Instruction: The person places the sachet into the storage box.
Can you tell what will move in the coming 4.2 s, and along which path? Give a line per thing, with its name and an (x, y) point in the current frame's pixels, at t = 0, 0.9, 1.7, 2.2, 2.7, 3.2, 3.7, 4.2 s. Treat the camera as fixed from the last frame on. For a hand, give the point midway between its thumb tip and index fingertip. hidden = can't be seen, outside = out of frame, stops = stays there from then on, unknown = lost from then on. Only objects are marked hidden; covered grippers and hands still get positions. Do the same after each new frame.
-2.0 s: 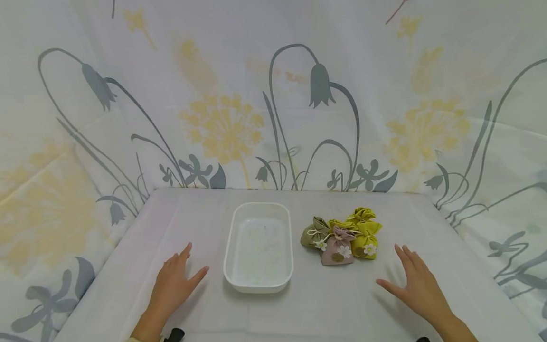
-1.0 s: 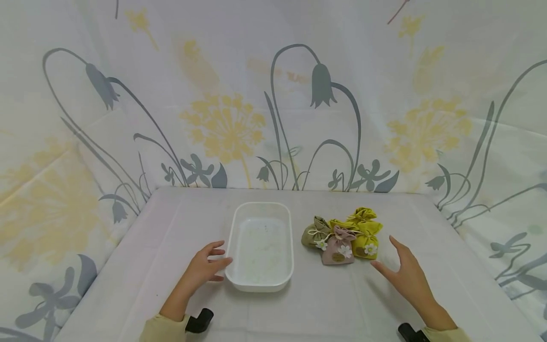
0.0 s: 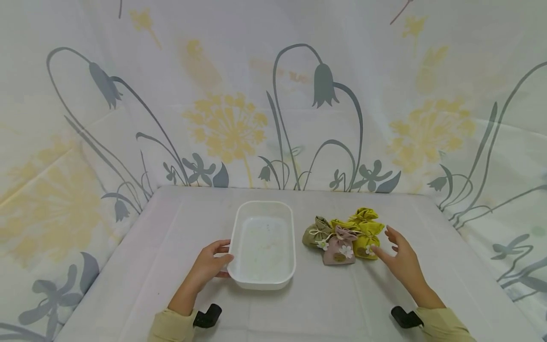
yellow drawstring sachet: (368, 242) (367, 244) (370, 244) (374, 239) (377, 231) (373, 223) (354, 219) (334, 220)
right hand: (380, 235) (373, 232) (377, 233) (384, 227) (389, 221) (384, 211) (365, 207) (345, 207)

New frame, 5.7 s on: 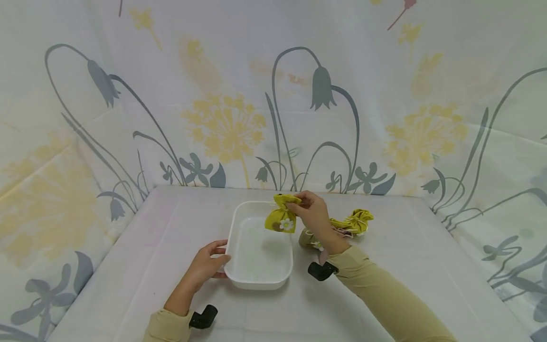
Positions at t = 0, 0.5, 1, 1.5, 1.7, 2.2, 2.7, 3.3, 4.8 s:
yellow drawstring sachet: (283, 215) (267, 215) (255, 214) (252, 217) stops
right hand: (291, 202) (274, 202) (262, 201) (259, 205) (259, 207) (263, 206) (271, 209) (279, 222) (352, 240)

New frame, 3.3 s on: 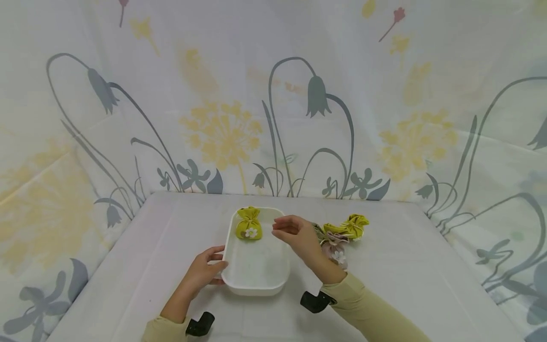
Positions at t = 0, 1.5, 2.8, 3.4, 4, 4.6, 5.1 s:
yellow drawstring sachet: (355, 226) (355, 226) (355, 226) (355, 226) (355, 227) (356, 230) (363, 239)
right hand: (276, 227) (348, 244) (371, 232) (368, 221) (358, 217) (361, 220) (371, 226)

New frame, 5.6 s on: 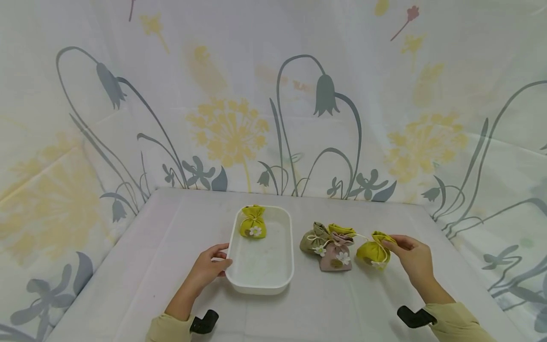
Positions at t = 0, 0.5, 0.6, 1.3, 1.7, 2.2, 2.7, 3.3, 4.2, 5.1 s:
yellow drawstring sachet: (374, 250) (376, 261) (376, 261) (348, 259) (331, 251) (314, 243) (301, 237) (278, 231) (254, 231) (249, 239)
right hand: (386, 237) (389, 248) (389, 249) (362, 244) (343, 238) (326, 229) (310, 221) (285, 217) (260, 218) (251, 223)

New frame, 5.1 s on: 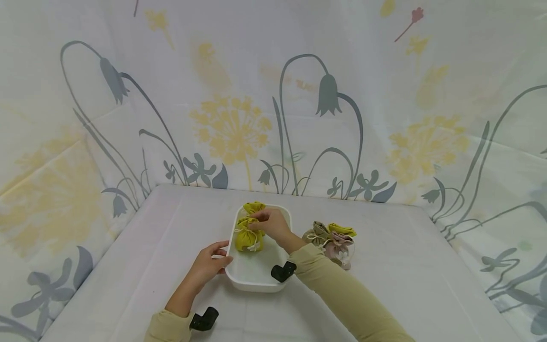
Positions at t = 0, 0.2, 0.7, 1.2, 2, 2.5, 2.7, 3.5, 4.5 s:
right hand: (252, 221) (253, 221) (263, 223) (269, 236) (292, 254) (317, 258) (327, 258) (348, 250) (346, 242)

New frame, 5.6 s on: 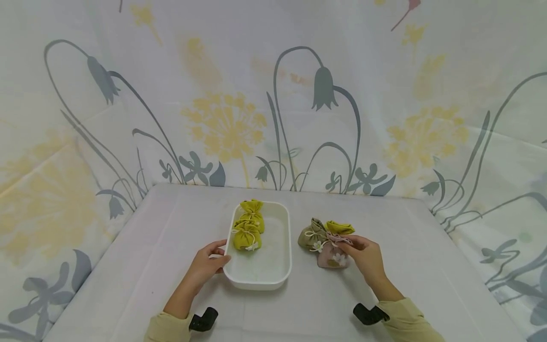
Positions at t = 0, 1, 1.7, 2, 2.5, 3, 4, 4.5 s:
pink drawstring sachet: (333, 253) (333, 261) (323, 259) (316, 256) (301, 250) (280, 246) (252, 251) (246, 259)
right hand: (341, 239) (345, 245) (336, 242) (329, 239) (312, 232) (289, 227) (254, 234) (249, 241)

